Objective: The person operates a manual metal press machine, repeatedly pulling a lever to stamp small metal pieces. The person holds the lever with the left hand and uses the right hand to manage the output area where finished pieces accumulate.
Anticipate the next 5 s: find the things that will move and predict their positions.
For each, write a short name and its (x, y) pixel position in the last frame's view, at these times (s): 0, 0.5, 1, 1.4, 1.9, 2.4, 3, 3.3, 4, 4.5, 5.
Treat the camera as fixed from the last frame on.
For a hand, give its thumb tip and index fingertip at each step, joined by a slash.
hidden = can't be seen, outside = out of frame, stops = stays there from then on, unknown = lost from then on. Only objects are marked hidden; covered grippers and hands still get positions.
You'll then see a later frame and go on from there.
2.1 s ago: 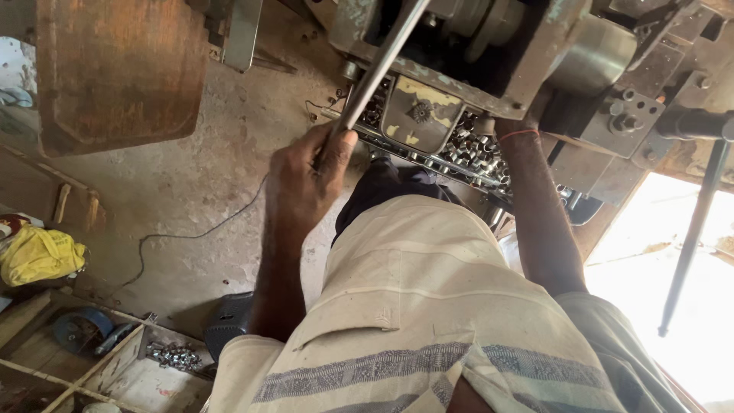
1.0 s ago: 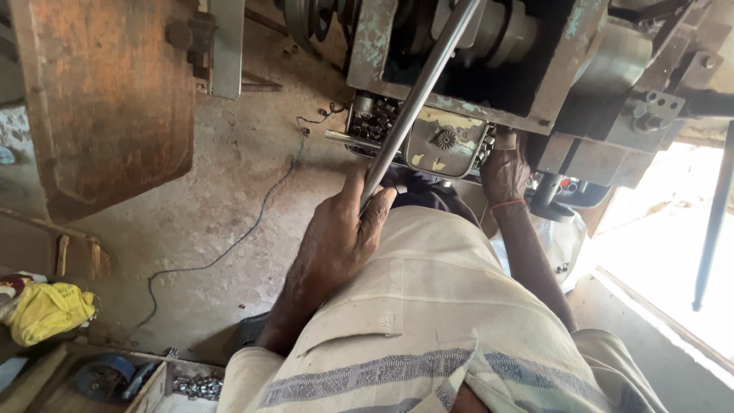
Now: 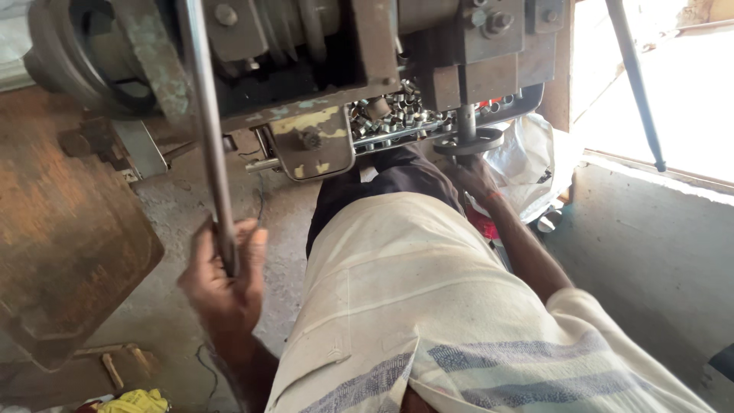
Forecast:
long steel lever: (206, 115) (138, 125) (89, 131) (76, 124) (71, 110) (73, 96) (78, 99) (80, 100) (80, 107) stops
round metal handwheel: (468, 141) (472, 132) (478, 125) (483, 104) (475, 111) (486, 92) (487, 89) (485, 99) (498, 72) (495, 79) (491, 90)
left hand: (255, 232)/(233, 217) (85, 306)/(80, 291) (61, 358)/(27, 349) (22, 354)/(1, 348) outside outside outside outside/(9, 318) outside/(13, 324) outside/(9, 334) outside/(18, 332)
right hand: (446, 165)/(446, 155) (418, 157)/(421, 154) (415, 154)/(420, 149) (416, 153)/(418, 147) (416, 163)/(419, 166) (462, 176)/(453, 175) (468, 178)/(462, 190) (478, 162)/(471, 160) (489, 149)/(460, 170) (505, 144)/(474, 175) (509, 139)/(483, 176)

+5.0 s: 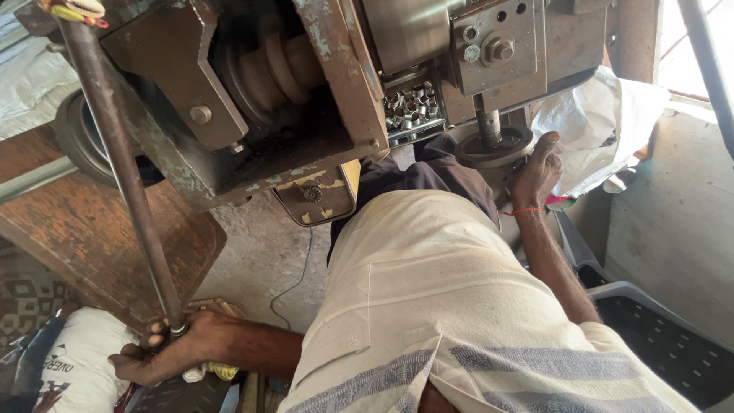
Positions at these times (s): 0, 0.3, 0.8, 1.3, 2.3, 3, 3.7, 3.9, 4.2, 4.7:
left hand: (100, 366)/(129, 349) (96, 371)/(114, 351) (103, 363)/(135, 349) (99, 360)/(126, 344) (98, 361)/(133, 346) (92, 363)/(125, 348) (100, 360)/(120, 343) (103, 358)/(129, 343) (119, 358)/(132, 337) (101, 362)/(129, 344)
right hand: (555, 134)/(523, 168) (556, 130)/(533, 161) (475, 163)/(471, 180) (464, 175)/(460, 168) (462, 169)/(463, 170) (550, 130)/(522, 167) (491, 150)/(484, 145) (481, 172)/(474, 170) (485, 151)/(487, 138) (487, 154)/(489, 134)

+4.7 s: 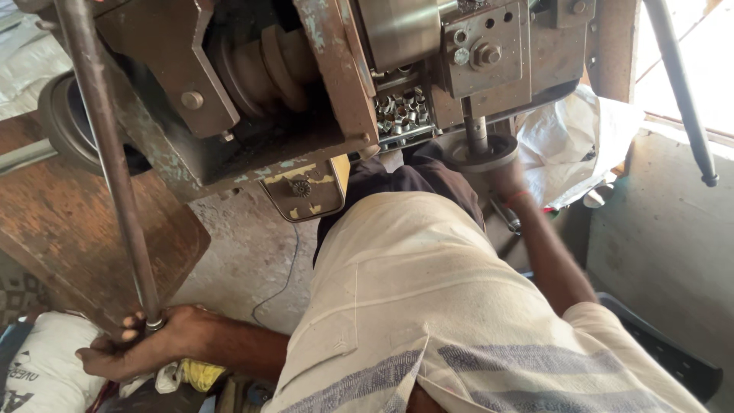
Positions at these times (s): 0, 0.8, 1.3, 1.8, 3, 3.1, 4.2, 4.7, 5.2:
long steel lever: (114, 166) (113, 169) (122, 170) (123, 164) (118, 168) (117, 169) (129, 172) (120, 173) (118, 171)
left hand: (81, 362)/(112, 344) (69, 365)/(105, 348) (76, 355)/(110, 338) (93, 355)/(114, 339) (87, 357)/(114, 342) (87, 358)/(118, 346) (98, 353)/(117, 330) (75, 363)/(97, 340) (75, 362)/(99, 341)
right hand: (479, 160)/(480, 141) (538, 137)/(511, 169) (448, 169)/(448, 171) (465, 172)/(463, 167) (536, 140)/(510, 174) (534, 137)/(511, 171) (480, 155)/(478, 144) (488, 161)/(482, 151) (537, 139)/(508, 166)

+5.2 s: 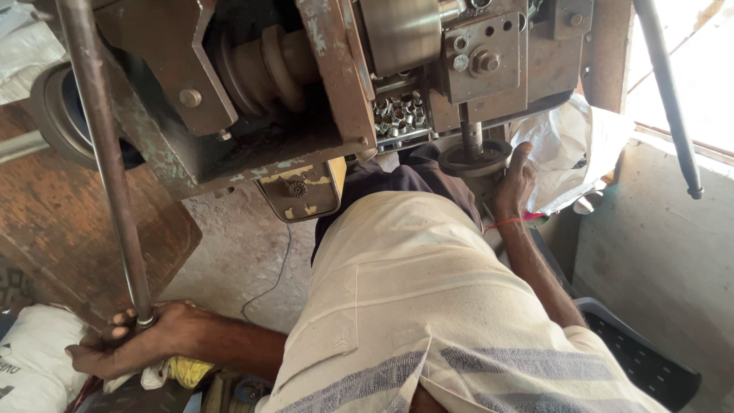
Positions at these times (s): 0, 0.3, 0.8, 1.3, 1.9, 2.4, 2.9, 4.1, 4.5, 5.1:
left hand: (60, 361)/(85, 339) (59, 361)/(92, 341) (58, 358)/(96, 338) (77, 354)/(100, 331) (58, 358)/(93, 345) (65, 357)/(96, 339) (60, 354)/(94, 341) (69, 356)/(105, 337) stops
right hand: (533, 145)/(503, 171) (540, 144)/(508, 176) (491, 162)/(481, 162) (477, 170)/(480, 156) (455, 175)/(453, 182) (532, 145)/(496, 162) (447, 171)/(445, 174) (465, 167)/(462, 164) (528, 149)/(497, 156) (453, 167)/(456, 181)

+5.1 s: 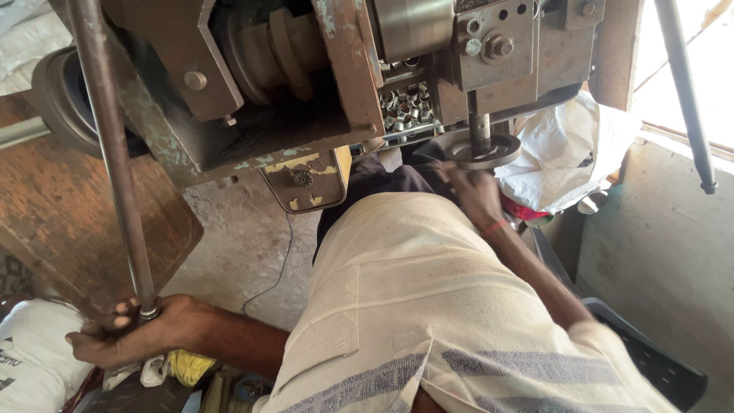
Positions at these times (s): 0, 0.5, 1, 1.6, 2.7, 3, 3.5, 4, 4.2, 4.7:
left hand: (57, 346)/(94, 327) (66, 341)/(100, 329) (65, 344)/(96, 325) (56, 345)/(88, 331) (64, 345)/(90, 327) (81, 337)/(104, 319) (52, 348)/(83, 332) stops
right hand: (454, 161)/(457, 175) (463, 180)/(459, 178) (476, 165)/(463, 167) (535, 138)/(501, 145) (478, 174)/(469, 180) (474, 161)/(478, 141) (479, 155)/(476, 147) (538, 136)/(502, 147) (540, 131)/(502, 151) (450, 160)/(450, 159)

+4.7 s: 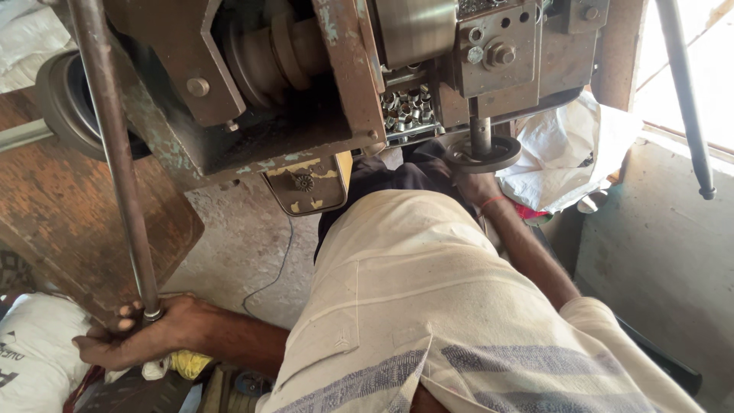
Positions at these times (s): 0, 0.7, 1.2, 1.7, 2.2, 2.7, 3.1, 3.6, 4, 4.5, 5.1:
left hand: (63, 348)/(94, 332) (79, 350)/(92, 329) (61, 353)/(90, 332) (61, 355)/(96, 334) (64, 347)/(95, 328) (81, 341)/(104, 323) (69, 347)/(83, 327) (59, 350)/(92, 335) (62, 347)/(93, 332) (70, 346)/(88, 325) (77, 345)/(96, 321)
right hand: (451, 163)/(451, 163) (464, 179)/(466, 166) (456, 174)/(455, 173) (537, 137)/(501, 148) (452, 166)/(453, 165) (473, 166)/(472, 158) (481, 172)/(472, 164) (522, 151)/(493, 164) (540, 135)/(503, 156) (453, 164)/(459, 164) (479, 156)/(483, 150)

